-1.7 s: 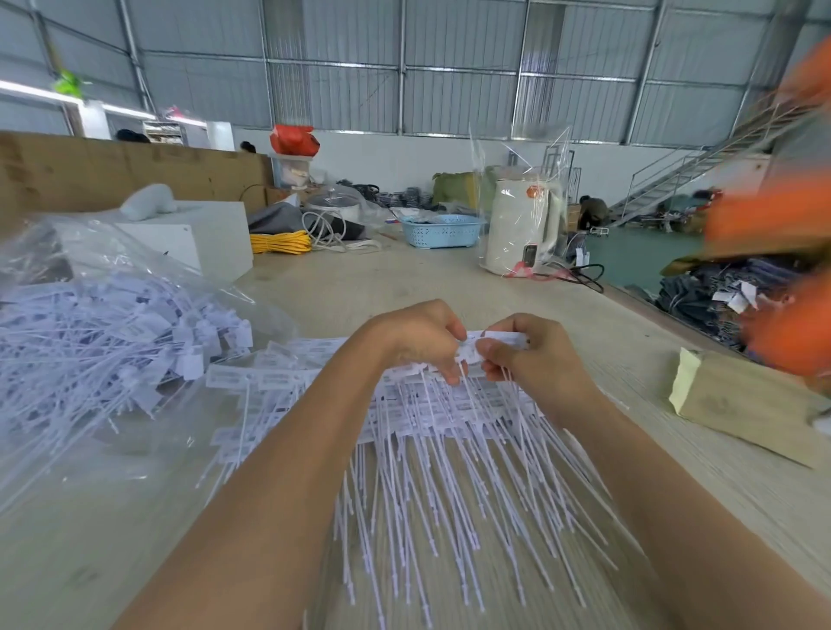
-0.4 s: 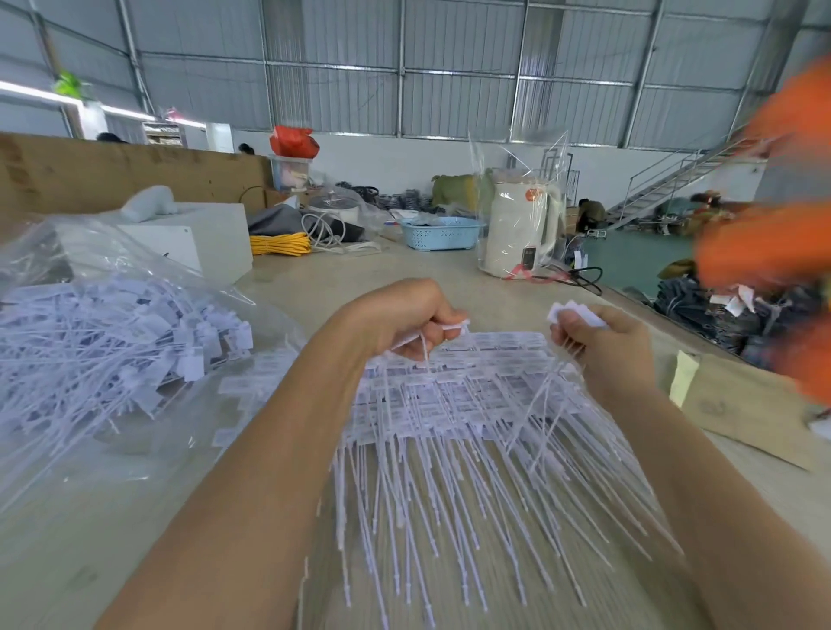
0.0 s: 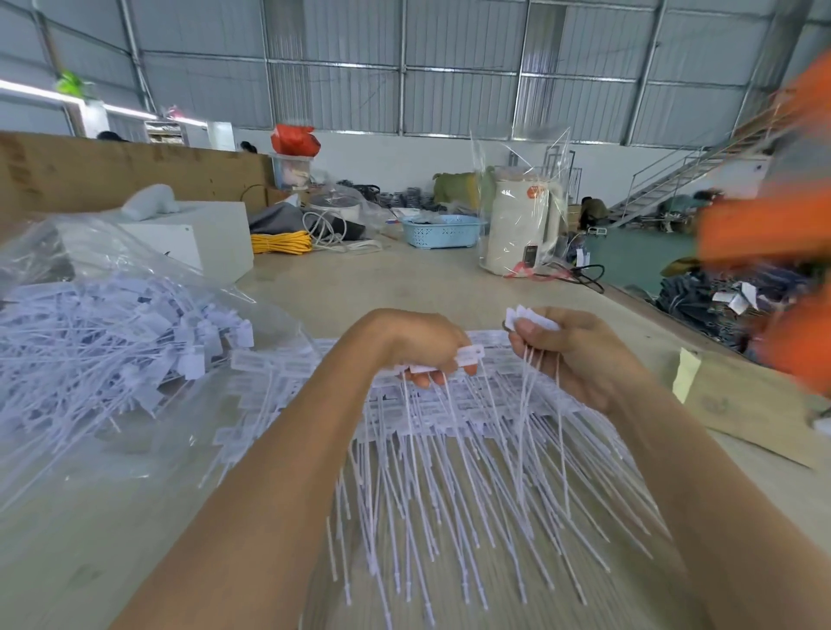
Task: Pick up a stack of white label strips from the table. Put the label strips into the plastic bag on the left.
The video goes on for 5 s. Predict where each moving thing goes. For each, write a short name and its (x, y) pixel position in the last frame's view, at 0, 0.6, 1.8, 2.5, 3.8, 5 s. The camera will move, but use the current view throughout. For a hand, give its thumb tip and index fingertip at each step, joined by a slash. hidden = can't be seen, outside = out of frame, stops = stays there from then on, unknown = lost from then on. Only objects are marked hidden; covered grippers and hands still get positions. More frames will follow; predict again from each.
bunch of white label strips: (531, 333) (503, 344) (519, 338) (590, 324) (478, 328) (165, 341)
left hand: (451, 363)/(470, 373) (475, 372)/(464, 371) (474, 338)/(456, 365) (444, 354)/(423, 382) (461, 352)/(455, 367) (175, 365)/(198, 335)
right hand: (514, 325)/(511, 321) (476, 341)/(481, 340) (488, 342)/(507, 335) (571, 305)/(576, 309) (478, 324)/(470, 320) (253, 344)/(273, 356)

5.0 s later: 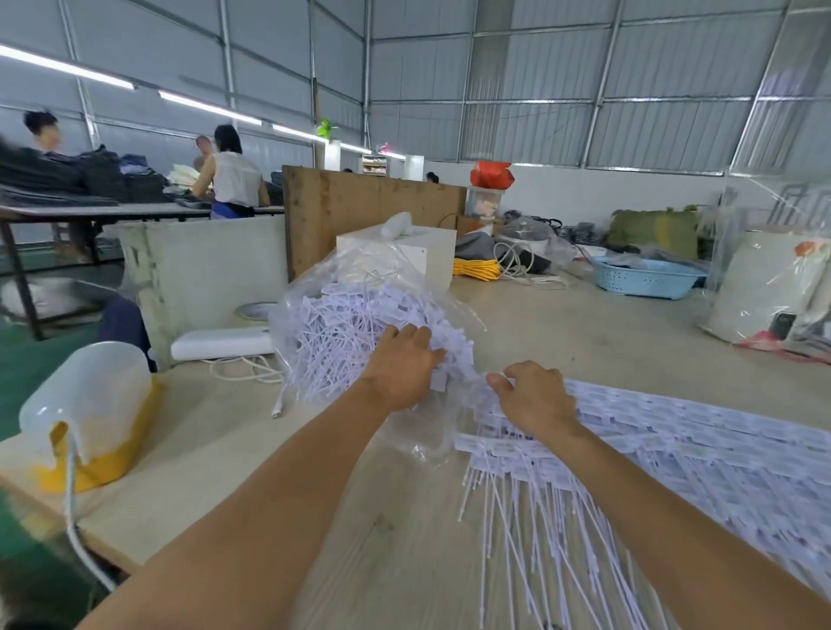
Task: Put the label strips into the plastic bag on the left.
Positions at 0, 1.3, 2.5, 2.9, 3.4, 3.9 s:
bunch of white label strips: hidden (687, 449) (748, 447) outside (775, 455) (766, 453)
left hand: (424, 370)/(440, 348) (688, 434)/(667, 436) (738, 424)/(715, 442) (750, 424)/(744, 443) (725, 452)/(748, 427) (731, 425)/(720, 454)
right hand: (494, 368)/(501, 382) (740, 427)/(725, 451) (760, 450)/(752, 453) outside (737, 437)/(739, 441) (747, 440)/(737, 442)

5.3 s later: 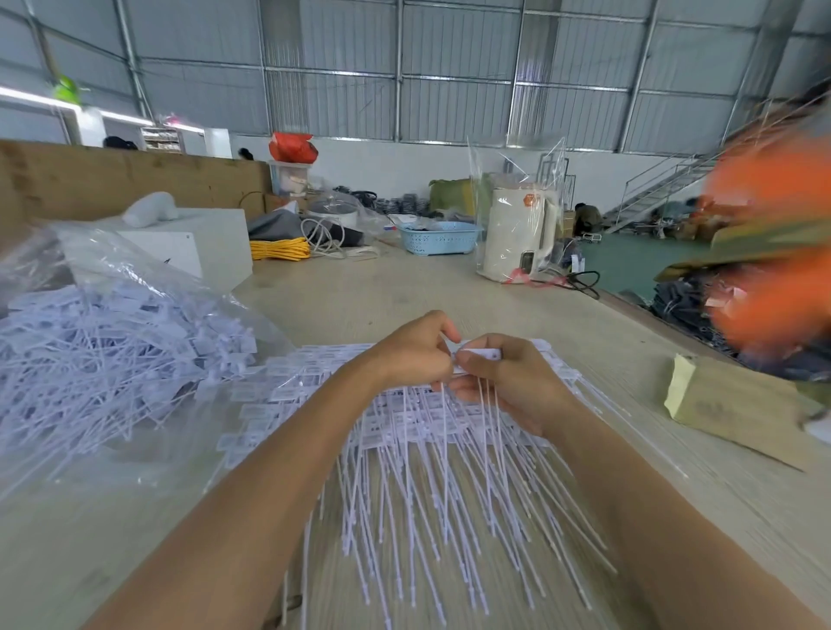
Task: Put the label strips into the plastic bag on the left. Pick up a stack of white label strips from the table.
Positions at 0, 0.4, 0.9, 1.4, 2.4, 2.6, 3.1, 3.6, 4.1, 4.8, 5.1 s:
bunch of white label strips: (478, 364) (479, 361) (472, 364) (523, 349) (513, 327) (472, 319) (215, 329) (117, 355) hidden hidden hidden
bunch of white label strips: hidden hidden hidden hidden hidden hidden hidden hidden hidden (393, 385) (432, 378)
left hand: (444, 368)/(459, 339) (448, 369)/(442, 377) (454, 354)/(429, 368) (451, 343)/(433, 356) (507, 368)/(526, 368) (479, 343)/(494, 345) (231, 350)/(232, 359) (116, 378)/(136, 369) (174, 370)/(189, 369) (370, 380)/(367, 377) (427, 373)/(410, 386)
right hand: (458, 354)/(457, 360) (465, 358)/(460, 351) (467, 361)/(463, 356) (501, 339)/(505, 333) (505, 299)/(504, 286) (466, 305)/(463, 298) (228, 309)/(233, 311) (259, 357)/(268, 334) (258, 360)/(267, 291) (457, 372)/(453, 364) (470, 382)/(452, 375)

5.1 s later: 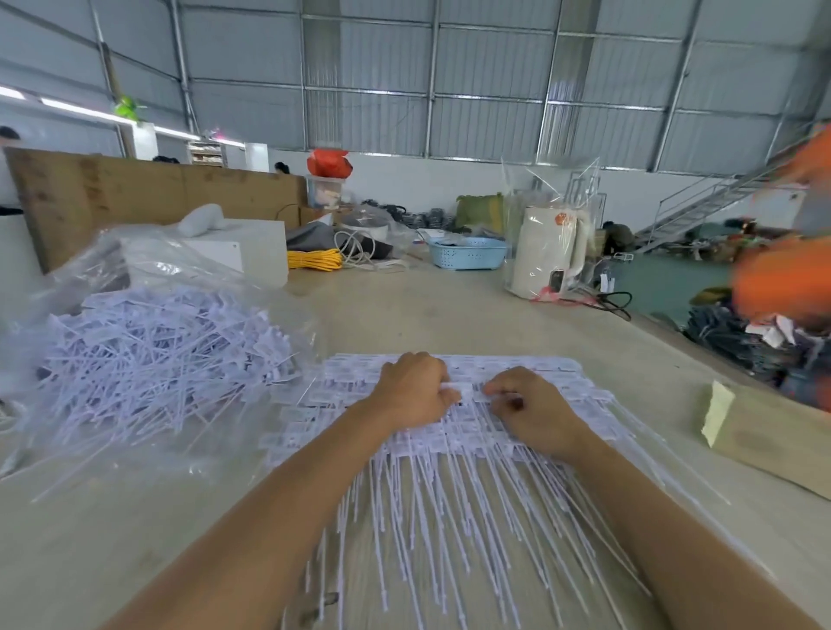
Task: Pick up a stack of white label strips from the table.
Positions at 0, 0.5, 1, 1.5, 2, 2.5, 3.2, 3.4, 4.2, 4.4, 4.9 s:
bunch of white label strips: (465, 392) (488, 376) (486, 385) (482, 382) (460, 376) (479, 390) (491, 375) (491, 374) (503, 375) (515, 375) (495, 377)
left hand: (460, 387)/(443, 399) (499, 372)/(484, 350) (478, 367)/(462, 392) (475, 367)/(471, 387) (462, 354)/(465, 381) (457, 348)/(460, 363) (480, 359)/(478, 366) (478, 359)/(476, 366) (483, 362)/(464, 364) (461, 345)/(448, 360) (484, 381)/(491, 376)
right hand: (502, 398)/(484, 390) (493, 361)/(483, 370) (484, 386)/(482, 386) (491, 379)/(487, 384) (569, 357)/(572, 357) (480, 386)/(483, 388) (484, 368)/(485, 374) (483, 367)/(486, 374) (527, 364)/(523, 364) (584, 346)/(587, 347) (487, 363)/(485, 366)

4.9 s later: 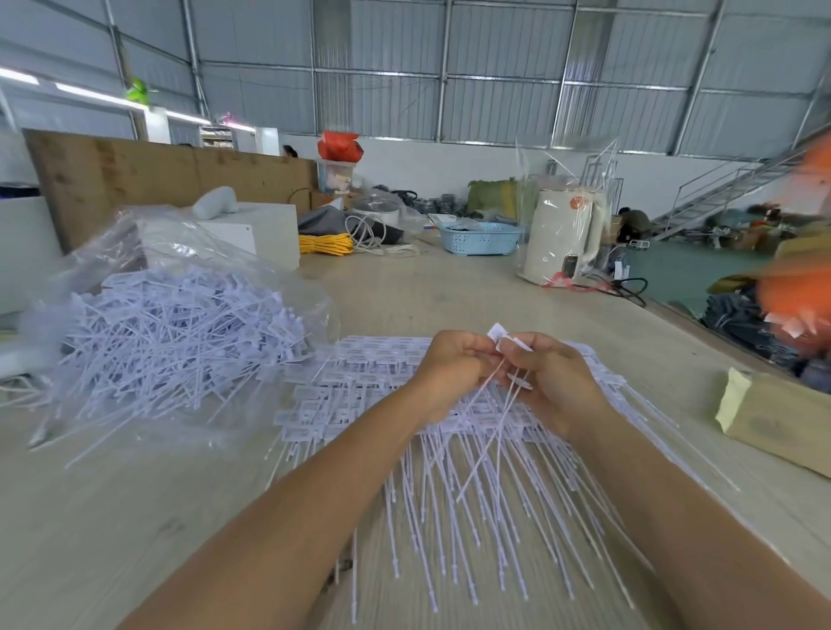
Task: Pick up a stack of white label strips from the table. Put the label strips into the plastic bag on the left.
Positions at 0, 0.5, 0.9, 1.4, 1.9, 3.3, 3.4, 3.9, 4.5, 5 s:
bunch of white label strips: (506, 359) (538, 344) (443, 337) (153, 335) (174, 312) hidden hidden hidden hidden hidden
long row of white label strips: hidden hidden hidden hidden hidden (477, 331) (486, 315) (504, 339) (445, 393) (438, 395)
left hand: (494, 363)/(502, 357) (532, 345)/(541, 358) (428, 352)/(443, 363) (156, 349)/(169, 355) (180, 343)/(192, 328) (473, 321)/(471, 313) (485, 306)/(486, 301) (445, 323)/(445, 333) (573, 367)/(551, 389) (568, 353)/(554, 383)
right hand: (498, 344)/(496, 347) (534, 313)/(534, 318) (432, 308)/(432, 304) (280, 343)/(296, 331) (298, 362)/(285, 322) (597, 364)/(600, 364) (617, 352)/(616, 348) (648, 334)/(634, 328) (588, 368)/(586, 368) (578, 372)/(579, 370)

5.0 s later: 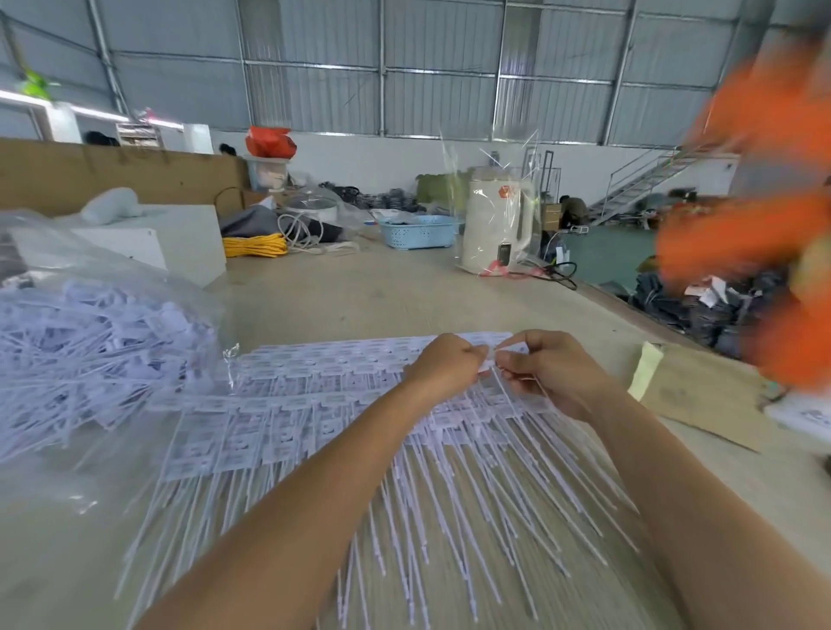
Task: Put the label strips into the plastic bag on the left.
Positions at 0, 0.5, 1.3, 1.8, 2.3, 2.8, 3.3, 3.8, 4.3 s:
long row of white label strips: (357, 397) (349, 395) (325, 397) (321, 397) (321, 397) (319, 395) (322, 395) (331, 389) (331, 388)
small bunch of white label strips: hidden hidden (484, 350) (496, 359) (487, 357) (571, 338) (480, 355) stops
left hand: (485, 342)/(471, 373) (476, 348)/(470, 363) (447, 370)/(467, 353) (464, 355)/(453, 381) (461, 345)/(451, 372) (462, 326)/(460, 351) (438, 367)/(457, 363) (447, 354)/(439, 375) (447, 346)/(439, 366)
right hand: (496, 359)/(496, 358) (493, 348)/(493, 352) (464, 351)/(469, 353) (473, 356)/(467, 353) (469, 357)/(472, 358) (547, 314)/(549, 314) (451, 349)/(457, 352) (458, 343)/(455, 340) (461, 346)/(461, 353)

